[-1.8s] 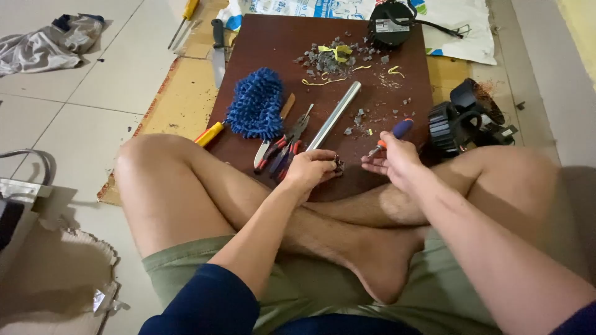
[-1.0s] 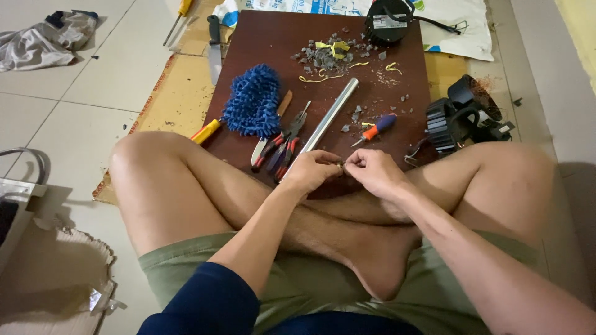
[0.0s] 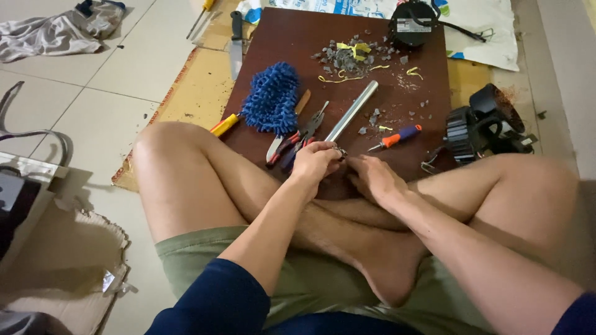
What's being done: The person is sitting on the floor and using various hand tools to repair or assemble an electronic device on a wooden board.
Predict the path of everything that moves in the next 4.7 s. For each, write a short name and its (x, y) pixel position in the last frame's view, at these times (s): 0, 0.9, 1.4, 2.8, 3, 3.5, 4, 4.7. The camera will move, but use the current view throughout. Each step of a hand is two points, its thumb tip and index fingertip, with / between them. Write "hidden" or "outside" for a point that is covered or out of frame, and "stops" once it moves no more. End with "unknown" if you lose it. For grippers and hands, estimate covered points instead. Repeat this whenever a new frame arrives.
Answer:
small black transformer component: (341, 154) (343, 156) (348, 165) (350, 166) (354, 162) (349, 165) (345, 163) (347, 159)
left hand: (342, 154)/(335, 144) (341, 153)/(341, 149) (352, 168)/(347, 159) (345, 163)/(346, 161) (350, 160)/(345, 170) (347, 164)/(347, 181) (341, 155)/(347, 165) (345, 158)/(349, 159)
right hand: (353, 176)/(348, 170) (535, 96)/(540, 95) (353, 171)/(349, 158) (351, 166)/(351, 166) (353, 163)/(356, 161) (349, 161)/(350, 166) (368, 157)/(364, 168) (350, 157)/(350, 162)

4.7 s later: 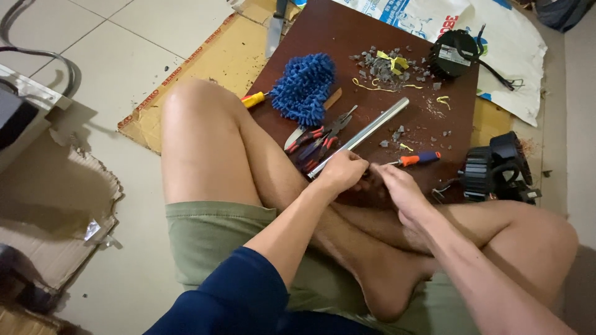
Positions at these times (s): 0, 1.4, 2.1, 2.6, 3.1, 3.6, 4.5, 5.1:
small black transformer component: (369, 167) (378, 165) (380, 168) (384, 161) (371, 152) (376, 169) stops
left hand: (369, 166)/(370, 168) (378, 164)/(374, 164) (382, 167)/(375, 166) (392, 163)/(385, 158) (372, 156)/(367, 152) (377, 164)/(370, 166) stops
right hand: (372, 166)/(369, 171) (391, 165)/(382, 172) (381, 162)/(375, 172) (374, 162)/(365, 167) (380, 164)/(375, 169) (378, 160)/(375, 171) (380, 166)/(375, 173) (420, 168)/(417, 168)

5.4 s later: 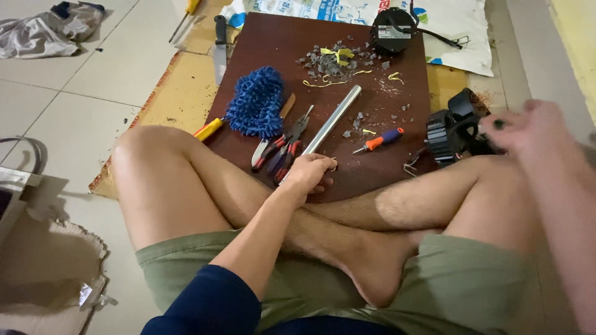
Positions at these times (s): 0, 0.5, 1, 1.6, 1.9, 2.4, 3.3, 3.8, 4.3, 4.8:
small black transformer component: (332, 165) (340, 166) (344, 167) (344, 171) (344, 172) (345, 170) (346, 177) stops
left hand: (335, 162)/(335, 164) (342, 167)/(339, 166) (345, 171)/(336, 162) (344, 176)/(338, 168) (346, 178)/(340, 171) (344, 160)/(340, 166) (351, 190)/(345, 170) (351, 188)/(344, 170) (349, 184)/(344, 169) (344, 184)/(345, 169)
right hand: (528, 112)/(524, 106) (420, 114)/(412, 122) (348, 165)/(342, 164) (348, 169)/(344, 167) (349, 172)/(343, 172) (345, 173)/(346, 176) (350, 174)/(350, 178) (349, 175)/(350, 178) (352, 175)/(352, 176) (351, 181)/(348, 176)

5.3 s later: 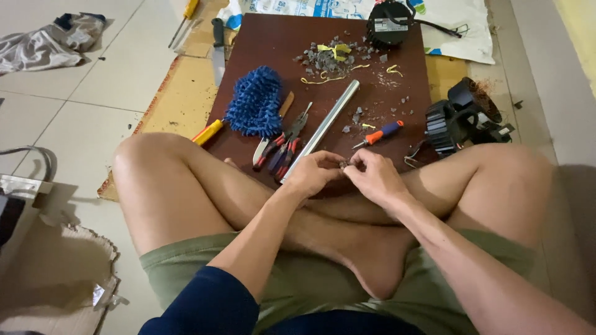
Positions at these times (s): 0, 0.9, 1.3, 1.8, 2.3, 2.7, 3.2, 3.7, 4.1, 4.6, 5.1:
small black transformer component: (345, 165) (345, 170) (344, 166) (341, 162) (369, 141) (369, 140) (372, 140) (371, 139) (370, 143) (365, 151) (361, 156)
blue microfiber duster: (255, 102) (255, 102) (255, 102) (255, 102) (252, 94) (228, 82) stops
red and black pliers: (285, 140) (285, 140) (285, 140) (285, 140) (285, 140) (297, 124) (251, 108) (250, 137) stops
long screwdriver with dark blue handle: (291, 140) (291, 140) (291, 140) (291, 140) (291, 140) (291, 140) (291, 140) (290, 135) (312, 156) (327, 182) (332, 180)
wooden-handled knife: (282, 113) (282, 113) (282, 113) (282, 113) (278, 109) (246, 101) stops
left hand: (346, 175)/(342, 160) (342, 176)/(338, 162) (347, 175)/(340, 163) (340, 171)/(336, 159) (269, 121)/(276, 117) (301, 133)/(288, 128) (261, 113)/(250, 112) (284, 139)/(284, 139) (314, 159)/(322, 148) (324, 185)/(337, 173) (327, 184)/(338, 174)
right hand: (350, 170)/(349, 168) (351, 170)/(348, 164) (350, 168)/(349, 167) (342, 161)/(343, 158) (375, 136)/(372, 140) (377, 132)/(370, 135) (378, 134)/(377, 138) (379, 135)/(377, 138) (377, 138)/(373, 140) (370, 144)/(366, 144) (361, 150)/(366, 143)

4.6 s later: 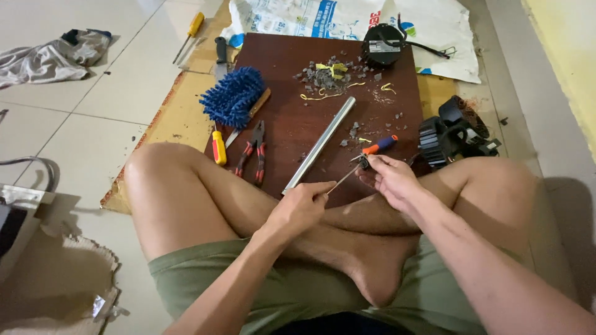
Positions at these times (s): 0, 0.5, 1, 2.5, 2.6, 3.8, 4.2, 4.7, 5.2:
small black transformer component: (363, 163) (351, 166) (346, 162) (365, 169) (363, 164) (341, 128) (337, 86) (347, 82) (347, 82)
long screwdriver with dark blue handle: (328, 192) (332, 190) (298, 170) (279, 149) (276, 149) (270, 151) stops
silver metal tube: (319, 145) (319, 145) (319, 145) (319, 145) (319, 145) (319, 140) (312, 129) (329, 125) (324, 117)
left hand: (326, 195)/(337, 183) (328, 194)/(338, 184) (306, 162)/(307, 167) (288, 162)/(286, 150) (293, 170)/(278, 150) (301, 172)/(296, 163) (308, 142)/(287, 159) (318, 148)/(297, 157) (314, 142)/(295, 158)
right hand: (367, 156)/(364, 156) (359, 162)/(364, 156) (356, 163)/(357, 168) (364, 167)/(363, 162) (363, 163)/(363, 160) (341, 166)/(340, 163) (347, 136)/(348, 135) (375, 152)/(375, 148) (356, 149)/(363, 140)

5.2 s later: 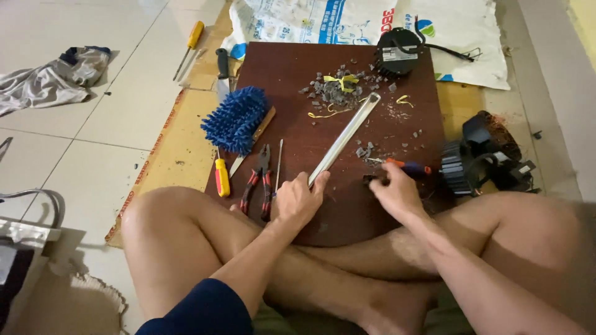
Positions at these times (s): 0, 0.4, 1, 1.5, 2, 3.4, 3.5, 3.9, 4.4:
small black transformer component: (370, 179) (367, 163) (363, 163) (367, 167) (349, 210) (341, 201) (343, 205) (352, 217) (354, 223)
silver metal tube: (337, 148) (335, 160) (354, 159) (322, 161) (315, 177) stops
left hand: (326, 176)/(306, 190) (326, 181)/(307, 196) (336, 184)/(314, 195) (313, 189)/(299, 189) (345, 218)/(341, 204) (335, 203)/(334, 199) (339, 207)/(337, 203) (348, 217)/(346, 213) (349, 222)/(350, 218)
right hand: (374, 182)/(381, 168) (366, 172)/(370, 165) (395, 174)/(401, 168) (362, 169)/(363, 164) (355, 216)/(354, 211) (368, 207)/(369, 190) (365, 223)/(363, 213) (361, 232)/(360, 225) (368, 239)/(360, 231)

